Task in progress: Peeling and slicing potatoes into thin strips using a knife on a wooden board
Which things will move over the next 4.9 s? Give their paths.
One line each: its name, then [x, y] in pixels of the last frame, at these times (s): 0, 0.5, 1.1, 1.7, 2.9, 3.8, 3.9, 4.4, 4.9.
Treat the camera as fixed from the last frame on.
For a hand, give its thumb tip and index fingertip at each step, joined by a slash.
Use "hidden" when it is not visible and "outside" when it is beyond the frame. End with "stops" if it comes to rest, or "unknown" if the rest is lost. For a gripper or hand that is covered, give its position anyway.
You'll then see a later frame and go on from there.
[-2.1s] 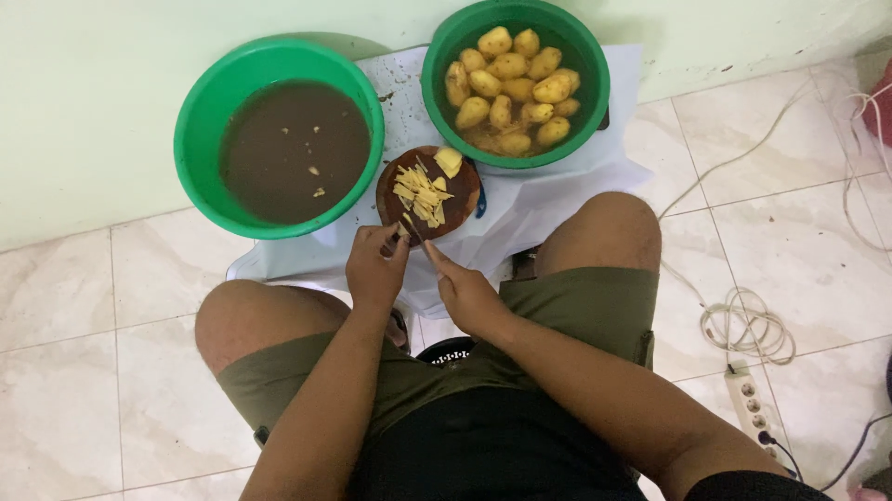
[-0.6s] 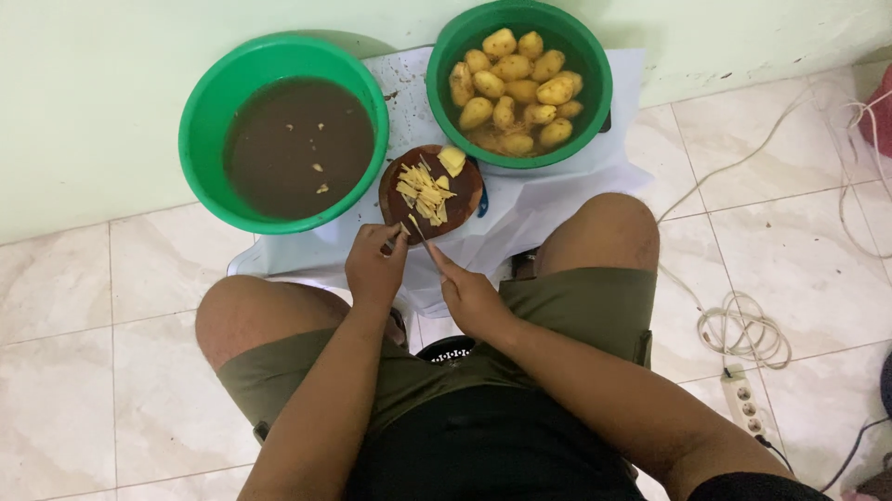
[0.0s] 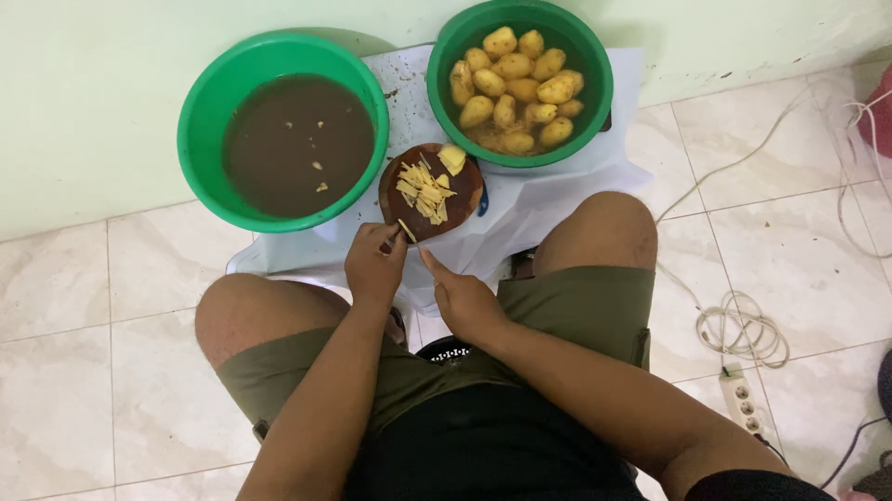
kitchen knife: [418, 246] [420, 240] [416, 246] [428, 227] [458, 240] [448, 255] [448, 258] [445, 237] [426, 239]
potato slice: hidden hidden hidden hidden hidden [406, 187] [398, 208] [399, 229] [408, 227]
left hand: [397, 235]/[398, 229] [396, 234]/[397, 231] [397, 239]/[396, 236] [401, 228]/[397, 229] [435, 201]/[428, 190] [399, 191]/[401, 180] [393, 213]/[391, 210] [398, 228]/[400, 222] [402, 235]/[401, 229]
right hand: [444, 286]/[421, 250] [447, 281]/[427, 246] [443, 286]/[422, 250] [454, 262]/[435, 228] [481, 272]/[467, 245] [468, 273]/[448, 252] [463, 268]/[445, 249] [465, 259]/[450, 237] [456, 277]/[434, 246]

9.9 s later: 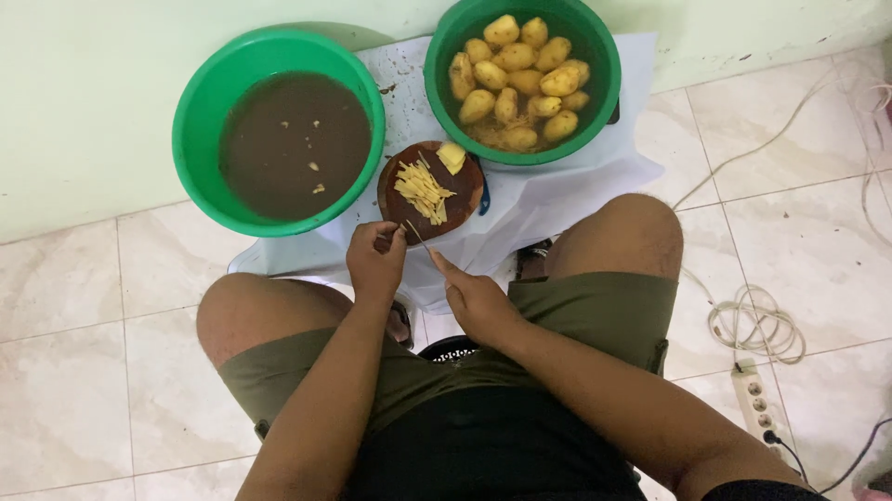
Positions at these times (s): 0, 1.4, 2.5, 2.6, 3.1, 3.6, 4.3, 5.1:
kitchen knife: [424, 244] [451, 223] [458, 243] [459, 243] [446, 245] [454, 245] [441, 236] [444, 244]
potato slice: [452, 157] [452, 157] [457, 159] [456, 158] [454, 153] [400, 227] [406, 213] [417, 224]
left hand: [399, 234]/[394, 230] [406, 217]/[409, 199] [458, 160]/[443, 147] [460, 162]/[443, 147] [437, 157]/[436, 155] [384, 234]/[387, 223] [409, 235]/[402, 219] [414, 228]/[401, 227]
right hand: [453, 285]/[430, 250] [469, 257]/[455, 226] [482, 277]/[464, 245] [482, 277]/[464, 244] [475, 280]/[455, 250] [475, 269]/[459, 244] [467, 269]/[453, 246] [464, 273]/[453, 250]

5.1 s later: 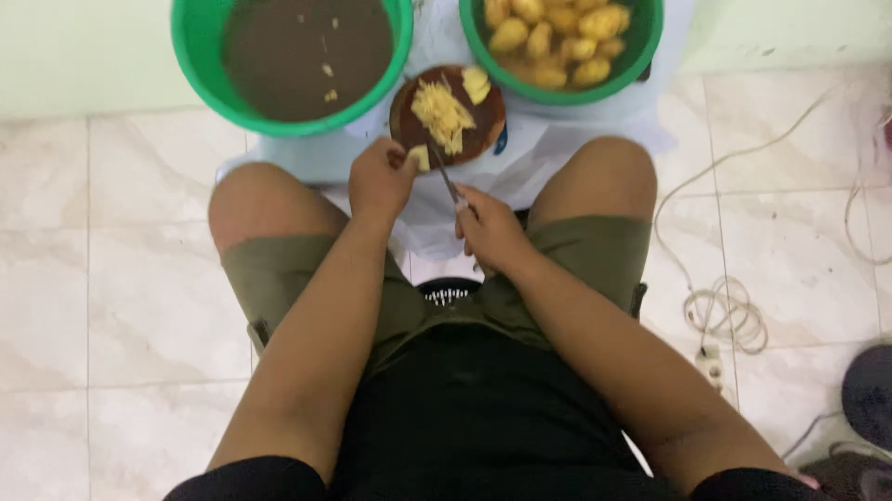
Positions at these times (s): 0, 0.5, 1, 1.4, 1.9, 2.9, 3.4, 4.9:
kitchen knife: [446, 178] [440, 169] [444, 166] [441, 151] [439, 160] [444, 152] [442, 159] [439, 161]
potato slice: [418, 157] [414, 155] [411, 138] [414, 140] [419, 140] stops
left hand: [414, 162]/[400, 159] [427, 170]/[410, 149] [427, 147]/[405, 134] [418, 153]/[410, 136] stops
right hand: [463, 210]/[454, 188] [461, 201]/[449, 178] [461, 199]/[450, 168] [465, 199]/[446, 157] [466, 208]/[444, 167] [470, 201]/[450, 159] [470, 208]/[448, 166] [468, 210]/[445, 170]

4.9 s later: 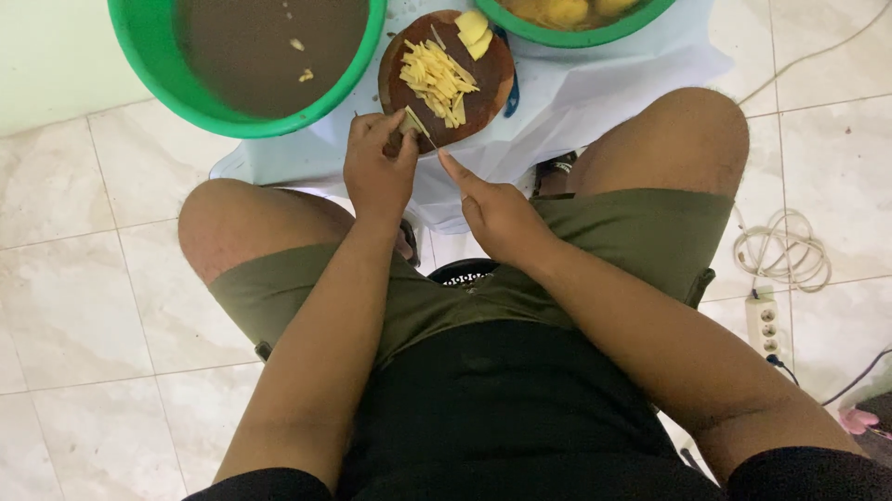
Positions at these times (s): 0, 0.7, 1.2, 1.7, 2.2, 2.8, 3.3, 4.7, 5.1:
right hand: [472, 198]/[442, 153] [471, 198]/[442, 151] [468, 191]/[438, 144] [471, 189]/[443, 140] [466, 192]/[435, 146] [464, 194]/[433, 144] [466, 196]/[439, 146] [455, 199]/[429, 151] [452, 201]/[425, 149]

